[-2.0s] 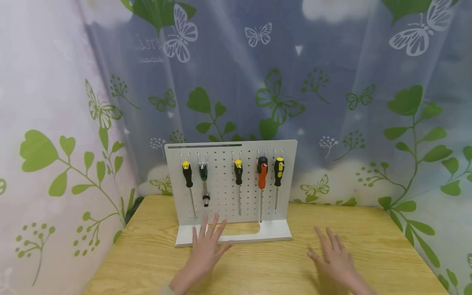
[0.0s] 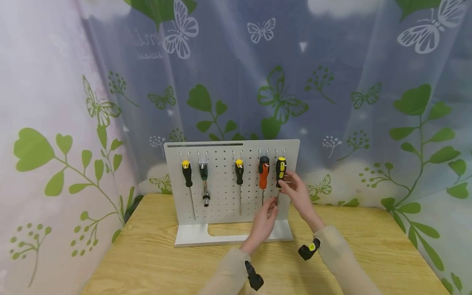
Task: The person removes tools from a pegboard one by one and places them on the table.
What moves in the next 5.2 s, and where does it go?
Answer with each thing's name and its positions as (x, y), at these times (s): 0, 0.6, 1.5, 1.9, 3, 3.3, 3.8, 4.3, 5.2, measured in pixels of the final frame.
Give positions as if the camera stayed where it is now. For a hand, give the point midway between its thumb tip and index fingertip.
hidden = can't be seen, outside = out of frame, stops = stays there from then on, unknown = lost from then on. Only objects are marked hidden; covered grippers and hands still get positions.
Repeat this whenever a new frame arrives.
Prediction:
black screwdriver with yellow handle patches: (280, 182) (281, 185) (287, 193) (295, 200) (331, 245) (333, 258) (330, 272) (331, 275) (333, 277)
left hand: (275, 199) (278, 199) (287, 208) (293, 213) (327, 259) (332, 269) (330, 283) stops
right hand: (279, 174) (280, 172) (286, 177) (294, 181) (327, 218) (327, 230) (322, 243) stops

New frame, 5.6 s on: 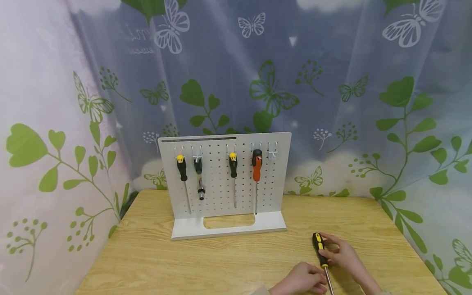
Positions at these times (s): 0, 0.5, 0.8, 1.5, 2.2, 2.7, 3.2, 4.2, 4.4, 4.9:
left hand: (321, 272) (321, 268) (318, 264) (307, 247) (282, 219) (257, 200) (254, 196) (259, 200) (260, 201) (262, 204)
right hand: (315, 238) (316, 238) (317, 239) (319, 228) (303, 207) (289, 191) (273, 177) (259, 163) stops

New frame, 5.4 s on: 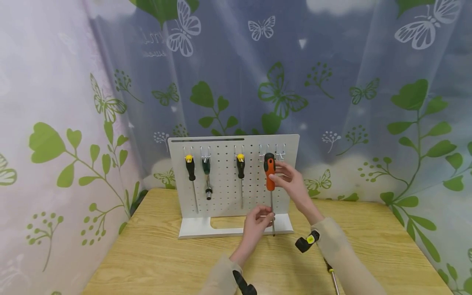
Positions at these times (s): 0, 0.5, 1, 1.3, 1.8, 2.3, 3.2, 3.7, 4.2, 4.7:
orange-handled screwdriver: (271, 191) (279, 197) (291, 207) (297, 216) (304, 233) (306, 245) (304, 261) (302, 265) stops
left hand: (271, 208) (278, 215) (290, 227) (296, 237) (303, 253) (304, 264) (303, 279) stops
right hand: (270, 168) (280, 172) (290, 180) (297, 188) (304, 202) (304, 213) (299, 229) (297, 233) stops

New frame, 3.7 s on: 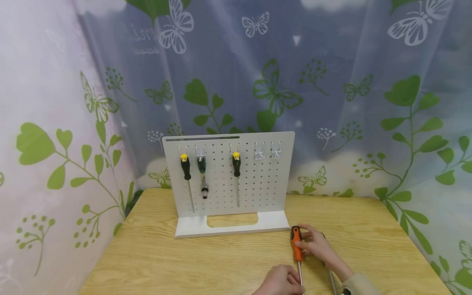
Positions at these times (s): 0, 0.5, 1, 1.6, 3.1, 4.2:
left hand: (299, 280) (300, 280) (299, 277) (298, 275) (280, 243) (237, 191)
right hand: (293, 230) (292, 231) (293, 232) (293, 232) (297, 218) (267, 187)

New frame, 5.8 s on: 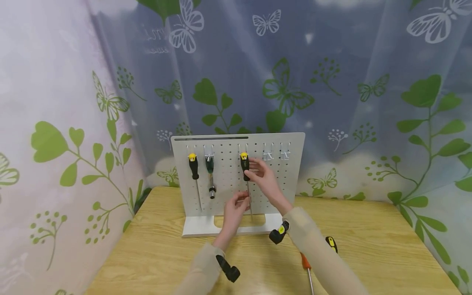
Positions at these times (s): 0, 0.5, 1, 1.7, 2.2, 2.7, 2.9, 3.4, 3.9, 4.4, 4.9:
black screwdriver with yellow cap: (247, 182) (247, 185) (249, 186) (252, 192) (262, 205) (272, 223) (275, 230) (279, 242) (280, 252) (279, 260) (279, 263)
left hand: (249, 193) (250, 199) (252, 201) (255, 208) (263, 222) (272, 241) (275, 247) (278, 256) (279, 267) (278, 275) (279, 277)
right hand: (247, 164) (247, 165) (248, 167) (252, 171) (262, 179) (270, 194) (273, 200) (277, 211) (278, 220) (276, 230) (275, 233)

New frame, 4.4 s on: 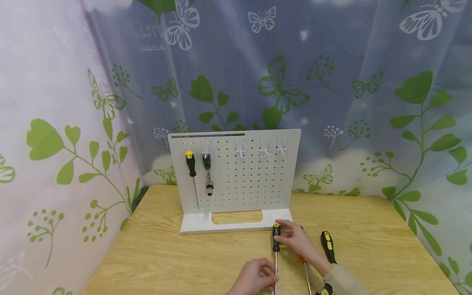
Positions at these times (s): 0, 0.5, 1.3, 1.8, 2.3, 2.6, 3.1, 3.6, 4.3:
left hand: (275, 270) (276, 272) (276, 269) (276, 267) (275, 267) (274, 266) (267, 252) (251, 228) (229, 207)
right hand: (273, 226) (272, 229) (273, 231) (273, 232) (273, 232) (273, 232) (274, 229) (272, 216) (260, 199)

